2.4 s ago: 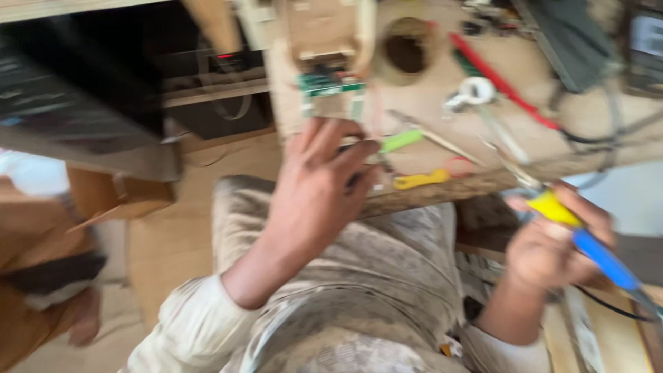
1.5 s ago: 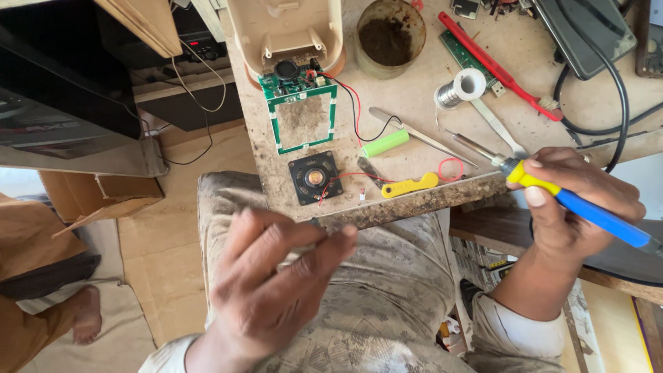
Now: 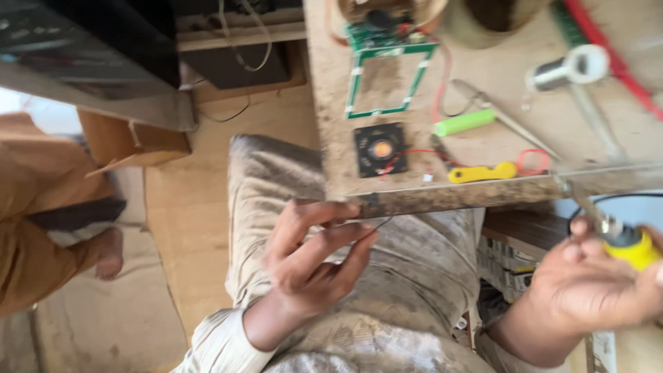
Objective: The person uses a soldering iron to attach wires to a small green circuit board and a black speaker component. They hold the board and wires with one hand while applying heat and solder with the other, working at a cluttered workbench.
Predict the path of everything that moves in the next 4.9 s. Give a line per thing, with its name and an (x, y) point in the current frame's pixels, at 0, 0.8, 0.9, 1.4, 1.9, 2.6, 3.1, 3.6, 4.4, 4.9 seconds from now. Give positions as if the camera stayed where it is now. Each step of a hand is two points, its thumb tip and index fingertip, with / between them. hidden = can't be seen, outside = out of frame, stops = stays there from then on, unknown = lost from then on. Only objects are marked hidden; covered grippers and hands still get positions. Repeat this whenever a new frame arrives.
blue and yellow soldering iron: (632, 249) (476, 313) (465, 314) (437, 298) (433, 297) (433, 290) (425, 285) (444, 292) (422, 284) (421, 284)
short black wire: (381, 224) (361, 239) (361, 240) (361, 237) (359, 237) (362, 234) (357, 231) (358, 234) (349, 227) (349, 225)
left hand: (369, 231)/(361, 226) (350, 246)/(332, 247) (348, 250)/(332, 248) (349, 249)/(333, 248) (345, 247)/(331, 247) (351, 242)/(334, 242) (345, 238)/(329, 239) (343, 237)/(329, 233) (334, 228)/(326, 227) (334, 228)/(326, 227)
right hand: (662, 279)/(625, 243) (495, 348)/(499, 315) (476, 342)/(481, 313) (445, 310)/(452, 296) (442, 309)/(445, 293) (443, 304)/(449, 288) (435, 302)/(442, 284) (449, 305)/(457, 289) (426, 297)/(437, 283) (425, 296)/(434, 284)

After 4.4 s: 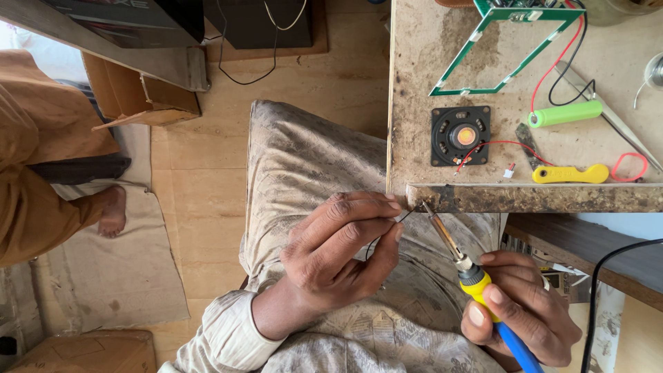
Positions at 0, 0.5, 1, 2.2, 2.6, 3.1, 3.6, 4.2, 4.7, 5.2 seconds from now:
blue and yellow soldering iron: (478, 286) (477, 286) (498, 290) (640, 340) outside outside (615, 337) (524, 312) (494, 299) (489, 296)
short black wire: (402, 218) (402, 216) (399, 217) hidden hidden hidden (516, 129) stops
short red wire: (502, 142) (502, 142) (502, 142) (502, 142) (502, 142) (526, 153) (416, 224) (408, 228) (414, 221) (417, 218)
left hand: (395, 221)/(390, 219) (394, 220)/(390, 219) (393, 220)/(389, 217) (537, 160)/(549, 144) (562, 157)/(578, 120) (562, 164)/(562, 157) (434, 248)/(441, 253) (408, 244)/(407, 244) stops
right hand: (481, 300)/(498, 288) (479, 299)/(495, 288) (499, 298)/(514, 289) (662, 370)/outside outside outside (617, 348)/(661, 341) (521, 326)/(549, 316) (494, 315)/(513, 303) (490, 311)/(509, 298)

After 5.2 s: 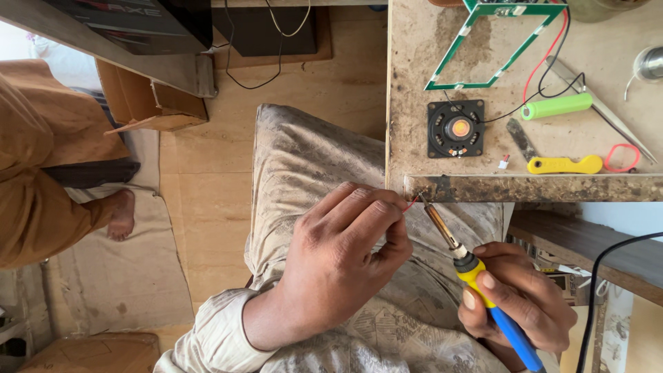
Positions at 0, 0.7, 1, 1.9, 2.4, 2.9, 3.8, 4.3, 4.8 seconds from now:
blue and yellow soldering iron: (473, 274) (478, 276) (508, 285) (478, 274) (572, 299) (619, 317) outside outside outside
short red wire: (409, 205) (409, 206) (409, 210) (406, 208) (408, 207) (432, 238) (456, 283) (437, 236) (495, 50)
green circuit board with frame: (504, 21) (504, 21) (504, 21) (504, 21) (504, 21) (504, 21) (504, 21) (504, 21) (507, 4)
left hand: (398, 223)/(395, 217) (400, 224)/(399, 215) (401, 224)/(398, 214) (399, 223)/(401, 209) (397, 222)/(399, 212) (416, 252)/(418, 241) (448, 287)/(439, 280) (435, 246)/(425, 241) (476, 64)/(464, 45)
right hand: (475, 288)/(491, 274) (473, 288)/(489, 277) (498, 292)/(521, 284) (476, 286)/(492, 276) (567, 310)/(606, 303) (588, 365)/(622, 338) outside (627, 224)/outside (563, 26)/outside

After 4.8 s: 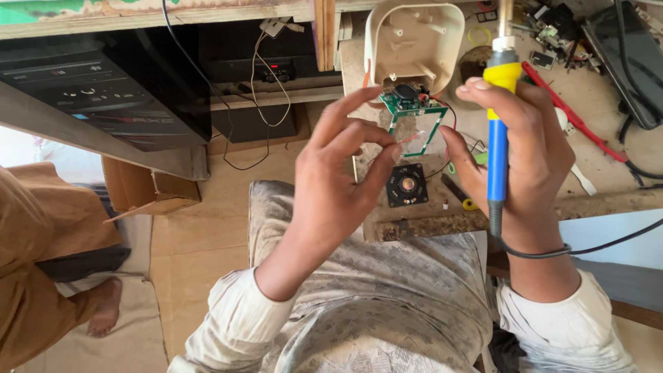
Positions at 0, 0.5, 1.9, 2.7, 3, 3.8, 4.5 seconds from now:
blue and yellow soldering iron: (502, 78) (506, 106) (640, 264) (603, 242) (598, 240) (603, 230) (662, 351)
short red wire: (408, 140) (420, 159) (428, 139) (409, 139) stops
green circuit board with frame: (414, 112) (420, 122) (494, 222) (498, 211) (499, 211) (487, 205) (495, 209)
light green cylindrical battery: (477, 160) (478, 161) (484, 181) (498, 169) (495, 171) (501, 167) (507, 165)
small flat black component: (405, 93) (415, 111) (497, 211) (500, 200) (498, 202) (491, 209) (490, 216)
left hand: (397, 149)/(387, 140) (408, 173)/(400, 165) (421, 140)/(419, 132) (509, 217)/(520, 185) (505, 210)/(512, 192) (503, 216)/(500, 198) (500, 221)/(494, 205)
right hand: (441, 125)/(478, 89) (448, 142)/(487, 124) (599, 279)/(567, 244) (585, 258)/(555, 227) (579, 254)/(549, 233) (530, 254)/(575, 240) outside/(626, 332)

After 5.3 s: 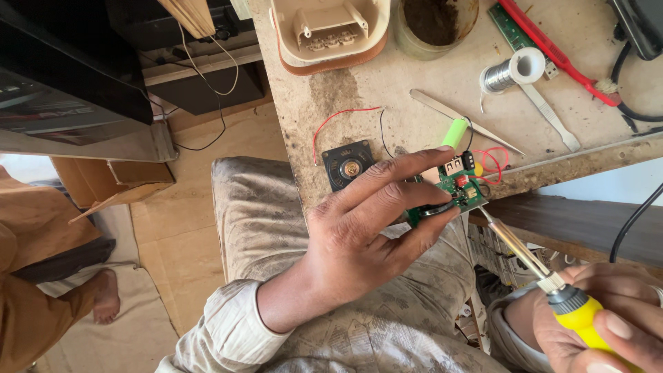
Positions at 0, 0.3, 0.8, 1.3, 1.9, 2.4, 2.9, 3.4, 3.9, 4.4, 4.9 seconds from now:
blue and yellow soldering iron: (580, 315) (573, 311) (558, 304) (543, 308) (533, 308) (529, 307) (544, 304) (545, 302) (529, 303) (527, 301) (556, 309)
left hand: (449, 214)/(433, 200) (450, 215)/(441, 197) (452, 219)/(440, 204) (455, 220)/(442, 205) (452, 219)/(440, 204) (452, 216)/(444, 199) (453, 219)/(443, 201) (455, 220)/(444, 206) (452, 219)/(443, 205) (453, 220)/(445, 200) (455, 217)/(447, 201)
right hand: outside/(612, 317) (602, 370)/(598, 315) (585, 355)/(583, 311) (542, 336)/(556, 310) (527, 324)/(535, 310) (518, 322)/(522, 310) (546, 309)/(552, 300) (539, 316)/(542, 306) (525, 317)/(526, 310) (520, 326)/(523, 314) (527, 326)/(538, 310)

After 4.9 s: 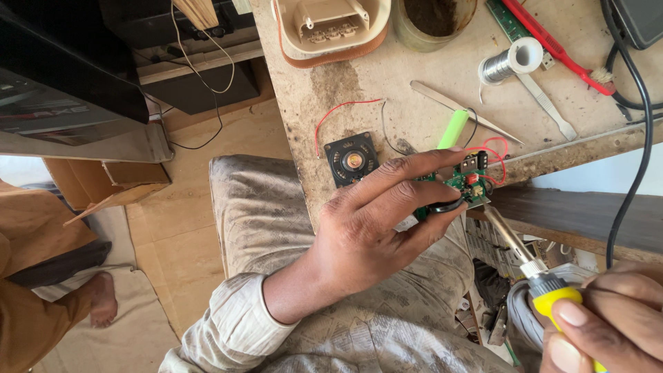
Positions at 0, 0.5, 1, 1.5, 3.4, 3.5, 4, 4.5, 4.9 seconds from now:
blue and yellow soldering iron: (558, 300) (542, 295) (542, 294) (540, 295) (627, 255) (645, 221) outside (574, 113) (624, 106)
green circuit board with frame: (454, 186) (454, 187) (454, 188) (453, 185) (457, 175) (460, 170) (455, 157) (446, 157) (464, 154)
light green cylindrical battery: (453, 130) (453, 130) (453, 130) (453, 130) (463, 123) (469, 121) (474, 117) (468, 115) (466, 115)
small flat black component: (444, 205) (446, 206) (446, 207) (444, 204) (450, 193) (450, 188) (442, 169) (433, 167) (400, 162)
left hand: (458, 211)/(450, 194) (460, 213)/(450, 195) (458, 213)/(447, 199) (456, 211)/(449, 191) (460, 202)/(449, 183) (463, 195)/(451, 179) (454, 179)/(444, 159) (453, 183)/(438, 163) (415, 176)/(400, 150)
right hand: (529, 319)/(541, 302) (544, 311)/(548, 299) (546, 316)/(545, 294) (541, 315)/(540, 298) (654, 295)/outside (662, 271)/(661, 251) outside/(623, 196) (463, 194)/(560, 139) (479, 186)/(568, 140)

